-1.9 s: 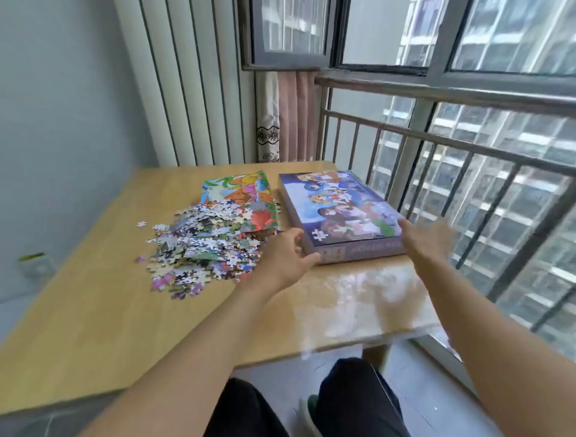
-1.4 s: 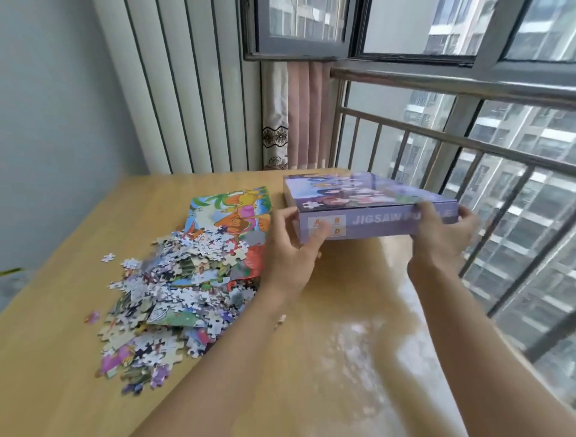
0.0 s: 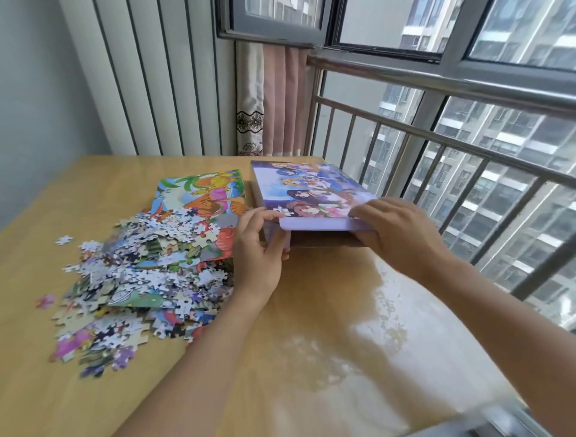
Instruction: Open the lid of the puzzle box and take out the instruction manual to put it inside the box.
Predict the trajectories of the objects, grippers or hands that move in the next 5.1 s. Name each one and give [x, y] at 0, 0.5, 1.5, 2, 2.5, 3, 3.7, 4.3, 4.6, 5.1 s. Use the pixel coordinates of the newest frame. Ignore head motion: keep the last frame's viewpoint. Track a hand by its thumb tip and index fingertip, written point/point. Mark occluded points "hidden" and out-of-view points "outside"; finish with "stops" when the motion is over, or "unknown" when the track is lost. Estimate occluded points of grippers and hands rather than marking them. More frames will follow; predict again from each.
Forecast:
purple jigsaw puzzle box: [311, 198] [325, 207] [323, 217] stops
colourful dinosaur picture sheet: [200, 204] [200, 204] [200, 204] [200, 204] [192, 183] [191, 151] [193, 89] [204, 42] [211, 126] [236, 211]
dark green picture sheet: [142, 299] [142, 299] [142, 299] [191, 274] [230, 253] [236, 234] [214, 206] [191, 189] [200, 245] [185, 287]
left hand: [286, 218]/[287, 214] [277, 229]/[280, 225] [269, 269]/[272, 255] [184, 271]/[163, 235] [185, 270]/[169, 237] [183, 269]/[164, 236] [168, 255]/[145, 225] [122, 236]/[121, 217] [116, 232]/[142, 224] [133, 312]/[129, 271]
right hand: [346, 227]/[351, 216] [376, 225]/[385, 193] [358, 184]/[346, 162] [225, 216]/[246, 215] [227, 192]/[234, 195] [232, 154]/[231, 158] [244, 109]/[238, 114] [264, 80]/[257, 82] [266, 160]/[260, 155] [289, 234]/[280, 227]

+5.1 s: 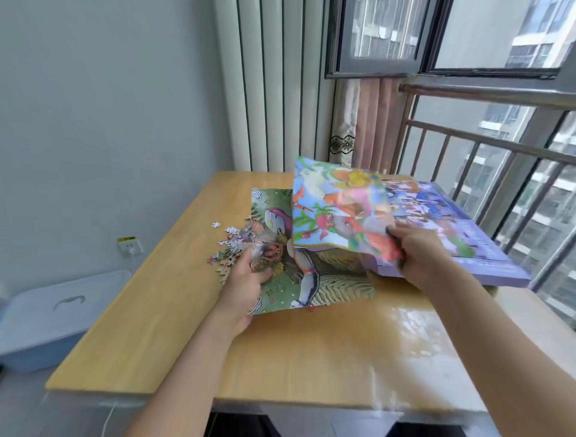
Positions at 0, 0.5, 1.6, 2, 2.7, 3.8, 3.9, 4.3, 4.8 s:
purple jigsaw puzzle box: [434, 225] [434, 225] [434, 225] [424, 200] [439, 211] [435, 219] [435, 217] [434, 219] [430, 220]
colourful dinosaur picture sheet: [342, 209] [309, 268] [393, 270] [470, 300] [481, 311] [450, 268] [448, 268] [442, 262] hidden
dark green picture sheet: [301, 261] [309, 328] hidden hidden hidden hidden hidden hidden hidden
left hand: [271, 270]/[272, 241] [280, 273]/[279, 247] [323, 263]/[327, 247] [395, 269]/[390, 266] [399, 211]/[397, 219] [412, 221]/[412, 225] [411, 219]/[413, 222] [411, 220]/[411, 220] [407, 222]/[408, 219]
right hand: [386, 230]/[378, 224] [353, 274]/[351, 264] [429, 281]/[421, 269] [520, 316]/[506, 306] [544, 333]/[523, 328] [498, 266]/[488, 268] [519, 270]/[495, 273] [465, 264]/[465, 268] [443, 276]/[441, 256]

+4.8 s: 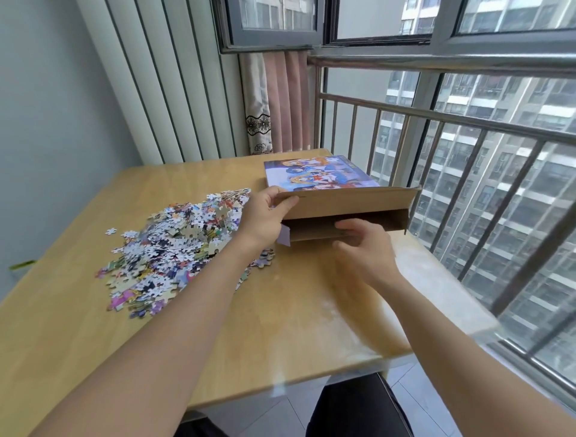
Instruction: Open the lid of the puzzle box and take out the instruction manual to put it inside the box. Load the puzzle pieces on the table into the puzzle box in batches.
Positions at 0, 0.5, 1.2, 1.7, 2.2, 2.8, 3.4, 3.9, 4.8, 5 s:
purple jigsaw puzzle box: [328, 191] [328, 204] [328, 204] [328, 204] [328, 204] [328, 204] [328, 204] [328, 204] [329, 198] [334, 191]
handful of puzzle pieces: hidden hidden hidden [223, 236] [233, 231] [231, 240] [253, 255] [238, 270] [325, 285] [340, 256]
left hand: [294, 197]/[297, 194] [261, 243]/[269, 227] [187, 262]/[173, 237] [192, 262]/[187, 235] [181, 261]/[181, 242] [204, 266]/[208, 254] [253, 270]/[245, 254] [244, 272]/[225, 264] [305, 242]/[314, 241] [312, 206]/[305, 204]
right hand: [338, 243]/[334, 224] [277, 278]/[266, 270] [198, 240]/[249, 223] [201, 234]/[222, 231] [223, 229]/[241, 216] [230, 229]/[235, 235] [252, 234]/[247, 243] [226, 258]/[228, 257] [312, 290]/[315, 276] [329, 252]/[331, 247]

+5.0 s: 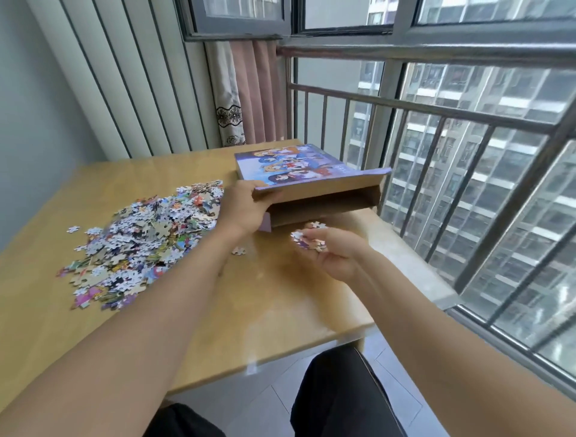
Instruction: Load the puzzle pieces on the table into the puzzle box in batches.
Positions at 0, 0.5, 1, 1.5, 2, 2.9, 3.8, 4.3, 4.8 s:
purple jigsaw puzzle box: [304, 178] [318, 166] [313, 166] [294, 183] [298, 194] stops
handful of puzzle pieces: [309, 238] [298, 182] [282, 181] hidden hidden hidden hidden hidden hidden
handful of puzzle pieces: hidden hidden hidden hidden hidden [175, 240] [174, 229] [171, 224] [191, 219]
left hand: [280, 191]/[274, 190] [277, 163]/[276, 162] [267, 159]/[267, 155] [261, 215]/[267, 217] [137, 243]/[105, 230] [150, 233]/[136, 221] [157, 240]/[158, 230] [156, 238]/[145, 215] [147, 234]/[142, 226]
right hand: [299, 235]/[301, 230] [364, 144]/[314, 143] [360, 142]/[310, 151] [253, 260]/[254, 262] [161, 277]/[218, 228] [157, 258]/[170, 229] [158, 229]/[158, 230] [156, 228]/[163, 230] [173, 211]/[182, 213]

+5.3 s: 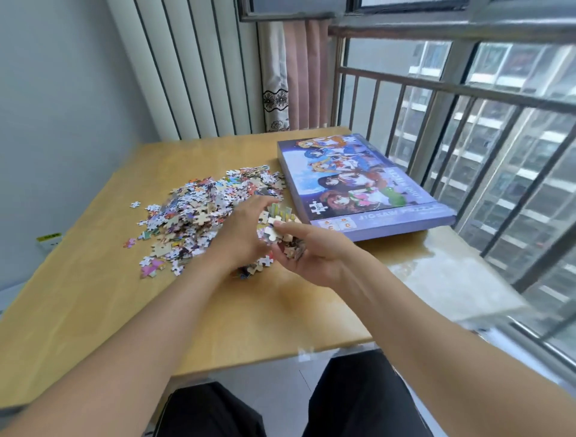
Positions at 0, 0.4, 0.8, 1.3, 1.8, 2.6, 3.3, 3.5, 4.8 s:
purple jigsaw puzzle box: [351, 185] [347, 173] [361, 168] [368, 159] [367, 163] [369, 95] [353, 169] [350, 170] [358, 181]
handful of puzzle pieces: [281, 230] [330, 246] [378, 209] [369, 177] [355, 179] hidden hidden hidden hidden
left hand: [270, 242]/[278, 204] [320, 205]/[322, 199] [326, 164]/[319, 175] [327, 147]/[325, 168] [322, 146]/[317, 168] [296, 67]/[298, 107] [309, 163]/[293, 189] [314, 203]/[309, 215] [207, 224]/[191, 202]
right hand: [270, 227]/[269, 226] [321, 244]/[314, 244] [366, 202]/[366, 208] [433, 139]/[389, 144] [430, 139]/[391, 148] [403, 114]/[397, 115] [350, 202]/[347, 197] [330, 210]/[322, 213] [202, 210]/[225, 187]

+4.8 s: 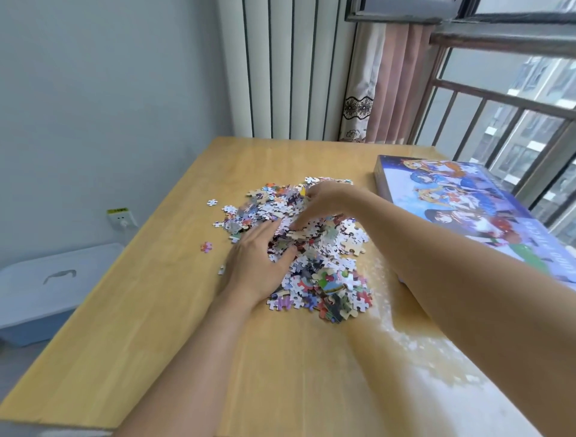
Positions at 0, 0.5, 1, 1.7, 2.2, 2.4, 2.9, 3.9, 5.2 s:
purple jigsaw puzzle box: [464, 212] [464, 212] [464, 212] [464, 212] [464, 212] [464, 212] [464, 212] [463, 201] [493, 190]
handful of puzzle pieces: [313, 225] [316, 227] [310, 229] [328, 214] [333, 228] [342, 233] [392, 220] [492, 276] [477, 206]
left hand: [293, 243]/[277, 214] [298, 252]/[286, 216] [303, 253]/[279, 211] [300, 254]/[279, 215] [296, 254]/[286, 229] [294, 256]/[288, 235] [369, 267]/[360, 228] [449, 197]/[440, 205] [465, 151]/[466, 158]
right hand: [287, 225]/[309, 200] [293, 227]/[307, 213] [282, 226]/[302, 215] [326, 204]/[333, 208] [329, 222]/[331, 224] [339, 224]/[341, 225] [393, 211]/[390, 216] [496, 267]/[493, 274] [499, 247]/[492, 223]

